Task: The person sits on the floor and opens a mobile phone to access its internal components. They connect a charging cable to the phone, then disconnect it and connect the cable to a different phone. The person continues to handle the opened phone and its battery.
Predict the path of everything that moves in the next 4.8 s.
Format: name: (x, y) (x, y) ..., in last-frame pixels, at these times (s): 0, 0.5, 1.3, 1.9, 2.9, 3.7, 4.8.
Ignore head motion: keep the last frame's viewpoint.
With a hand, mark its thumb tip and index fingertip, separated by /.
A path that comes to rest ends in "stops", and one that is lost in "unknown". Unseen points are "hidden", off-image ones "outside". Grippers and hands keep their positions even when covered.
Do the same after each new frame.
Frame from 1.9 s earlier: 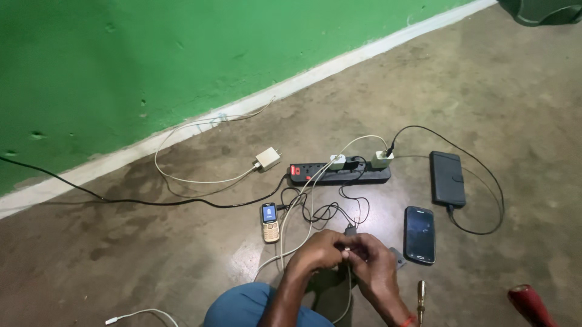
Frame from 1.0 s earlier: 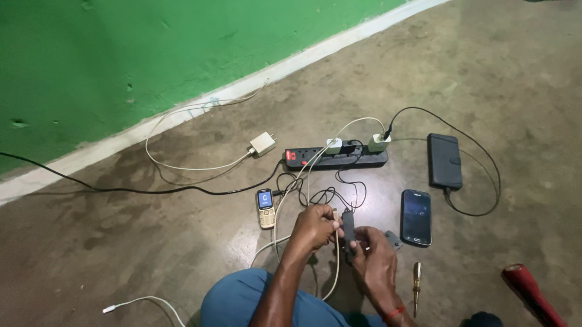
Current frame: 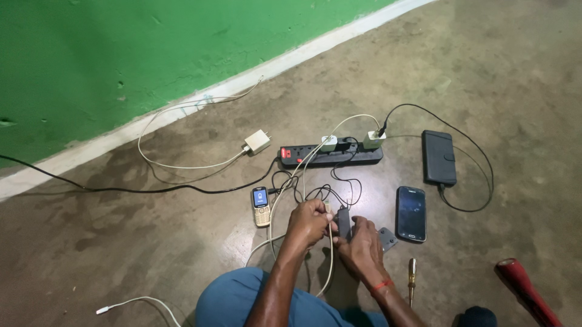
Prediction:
white charging cable: (271, 234) (271, 234) (276, 239) (279, 239) (278, 239) (279, 239) (300, 227)
black rechargeable LED lamp with battery: (345, 225) (344, 223) (363, 230) (366, 245) (373, 244) (384, 244) (457, 211)
left hand: (331, 212)/(332, 217) (332, 215)/(330, 219) (338, 226)/(336, 228) (340, 227)/(338, 230) (343, 228)/(342, 231) (344, 223)/(348, 225) (363, 217)/(372, 208)
right hand: (338, 240)/(357, 220) (328, 237)/(351, 209) (342, 238)/(352, 219) (378, 253)/(398, 242) (361, 238)/(358, 230) (369, 240)/(353, 229) (418, 223)/(394, 207)

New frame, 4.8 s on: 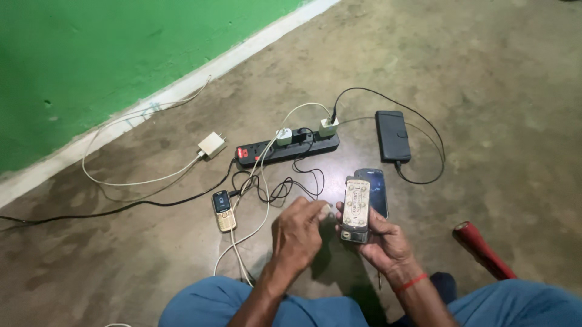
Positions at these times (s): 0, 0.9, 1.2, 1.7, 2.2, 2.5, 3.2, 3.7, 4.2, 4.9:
white charging cable: (255, 233) (266, 228) stops
black rechargeable LED lamp with battery: (356, 210) (356, 200) (353, 201) (348, 203) (342, 209) (340, 212) (338, 214) (334, 217) (332, 217) (328, 213)
left hand: (317, 213)/(324, 202) (316, 225)/(325, 223) (315, 226)/(323, 227) (320, 234)/(323, 232) (322, 228)/(330, 226) (321, 231)/(331, 227) (320, 239)/(326, 230) (326, 239)/(328, 235) (325, 241)/(329, 229) (322, 241)/(324, 231)
right hand: (373, 210)/(351, 197) (372, 202)/(355, 186) (366, 205)/(353, 189) (359, 208)/(351, 194) (355, 203)/(343, 204) (353, 203)/(343, 208) (345, 207)/(341, 216) (343, 209)/(338, 215) (343, 210)/(333, 215) (343, 209)/(332, 214)

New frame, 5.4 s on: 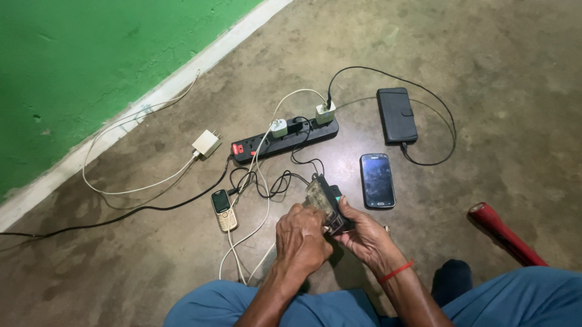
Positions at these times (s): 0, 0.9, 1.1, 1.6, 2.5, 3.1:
left hand: (323, 237)/(322, 225) (321, 236)/(322, 223) (322, 236)/(322, 224) (324, 242)/(324, 225) (315, 227)/(316, 223) (317, 237)/(317, 226)

